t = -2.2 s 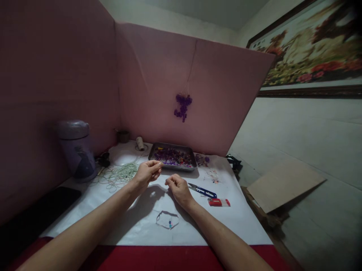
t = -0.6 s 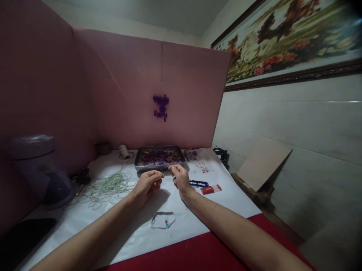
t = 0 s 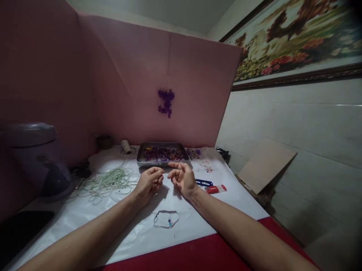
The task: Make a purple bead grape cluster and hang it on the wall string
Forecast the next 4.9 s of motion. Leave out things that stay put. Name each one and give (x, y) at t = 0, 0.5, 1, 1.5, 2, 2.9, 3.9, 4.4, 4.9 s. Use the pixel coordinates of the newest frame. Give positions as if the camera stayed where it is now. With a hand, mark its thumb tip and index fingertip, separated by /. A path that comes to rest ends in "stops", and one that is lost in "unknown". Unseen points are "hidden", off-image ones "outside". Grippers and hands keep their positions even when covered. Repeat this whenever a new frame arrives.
thin clear beading thread: (166, 172) (166, 174) (168, 173) (165, 173) (164, 173) (170, 177) (172, 175) (172, 177) (175, 181)
left hand: (165, 170)/(162, 174) (169, 174)/(165, 179) (169, 175)/(166, 179) (167, 175)/(162, 180) (168, 180)/(161, 180) (166, 181)/(165, 184) (168, 180)/(166, 181) (167, 185)/(166, 185) (171, 190)/(171, 192)
right hand: (178, 161)/(169, 165) (165, 170)/(168, 173) (167, 169)/(168, 172) (166, 170)/(164, 172) (164, 172)/(164, 174) (175, 166)/(180, 168) (180, 163)/(183, 165) stops

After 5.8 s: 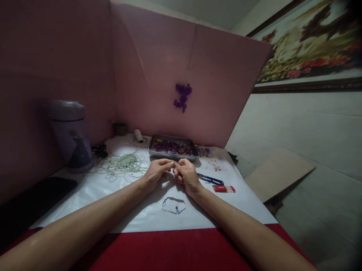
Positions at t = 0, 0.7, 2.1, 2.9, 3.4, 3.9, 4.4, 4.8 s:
dark blue thread snips: (211, 179) (211, 179) (211, 179) (194, 160) (182, 164) (183, 165) (199, 154) (203, 173)
thin clear beading thread: (174, 164) (171, 163) (185, 162) (177, 166) stops
left hand: (176, 164)/(176, 166) (172, 158)/(167, 161) (177, 165)/(173, 167) (178, 166)/(174, 169) stops
right hand: (173, 162)/(180, 163) (172, 164)/(176, 164) (196, 161)/(197, 162) (196, 164)/(193, 164) (180, 157)/(181, 171) (180, 159)/(182, 170) (197, 153)/(198, 161) (201, 166)/(200, 168)

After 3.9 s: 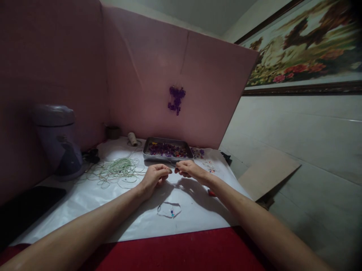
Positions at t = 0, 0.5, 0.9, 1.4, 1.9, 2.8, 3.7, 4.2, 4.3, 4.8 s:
dark blue thread snips: (178, 169) (194, 156) (198, 176) (201, 171) stops
red needle packet: (212, 193) (212, 193) (212, 193) (210, 188) (209, 184) (205, 178) stops
thin clear beading thread: (172, 171) (172, 171) (172, 171) (172, 162) (171, 165) (171, 164) (172, 166) (171, 166) (173, 166) (175, 169)
left hand: (172, 172)/(170, 174) (174, 171)/(170, 173) (174, 170)/(171, 174) (173, 161)/(172, 162) (173, 166)/(169, 167) (172, 161)/(170, 163) (172, 164)/(170, 167) (172, 164)/(169, 167) (172, 165)/(169, 169) (160, 156)/(168, 152)
right hand: (175, 163)/(177, 174) (191, 156)/(193, 163) (196, 169)/(195, 171) (175, 166)/(174, 163) (210, 185)/(209, 186) (171, 165)/(174, 169) (174, 166)/(177, 171) (173, 167)/(177, 172) (175, 165)/(179, 170) (176, 167)/(177, 174)

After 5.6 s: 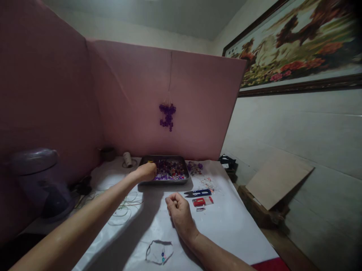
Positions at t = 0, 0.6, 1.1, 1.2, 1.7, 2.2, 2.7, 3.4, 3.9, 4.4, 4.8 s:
left hand: (152, 176)/(156, 179) (149, 174)/(157, 175) (150, 177)/(157, 176) (149, 177)/(157, 178) (163, 171)/(161, 172) (156, 162)/(155, 161) (153, 165)/(157, 158) (156, 164)/(155, 159) (155, 160)/(152, 160) unknown

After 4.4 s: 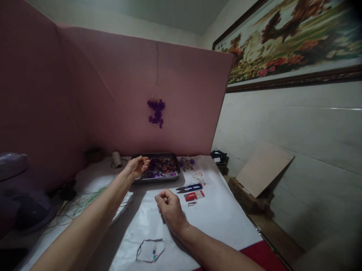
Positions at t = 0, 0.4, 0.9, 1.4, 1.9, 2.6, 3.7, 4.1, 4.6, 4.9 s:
thin clear beading thread: hidden hidden hidden hidden (160, 191) (158, 195) (155, 194) (155, 200) (157, 199) (162, 190)
right hand: (157, 196)/(158, 201) (157, 195)/(159, 201) (157, 195)/(160, 199) (158, 194)/(161, 198) (162, 195)/(164, 191) (159, 194)/(163, 197) (157, 202)/(156, 192) (157, 200)/(160, 202) (156, 199)/(160, 201) (166, 189)/(169, 192)

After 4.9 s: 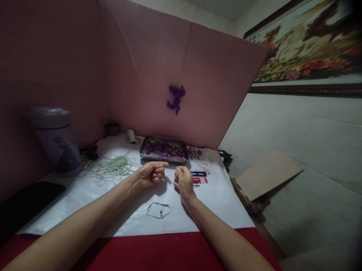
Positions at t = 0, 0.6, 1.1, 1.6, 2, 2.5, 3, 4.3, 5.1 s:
thin clear beading thread: (172, 167) (176, 164) (174, 167) (169, 161) (164, 157) (164, 168) (166, 168) (176, 171) (173, 166)
left hand: (165, 166)/(166, 164) (159, 161)/(162, 158) (160, 161)/(168, 161) (156, 156)/(159, 156) (146, 146)/(145, 151) (155, 170)/(147, 171) (150, 179)/(151, 180) (168, 180)/(170, 180) (163, 165)/(162, 172)
right hand: (176, 166)/(178, 170) (189, 165)/(192, 165) (174, 169)/(177, 168) (179, 169)/(180, 166) (184, 168)/(180, 165) (179, 168)/(176, 168) (179, 167)/(176, 168) (181, 167)/(182, 167) (182, 167)/(183, 166)

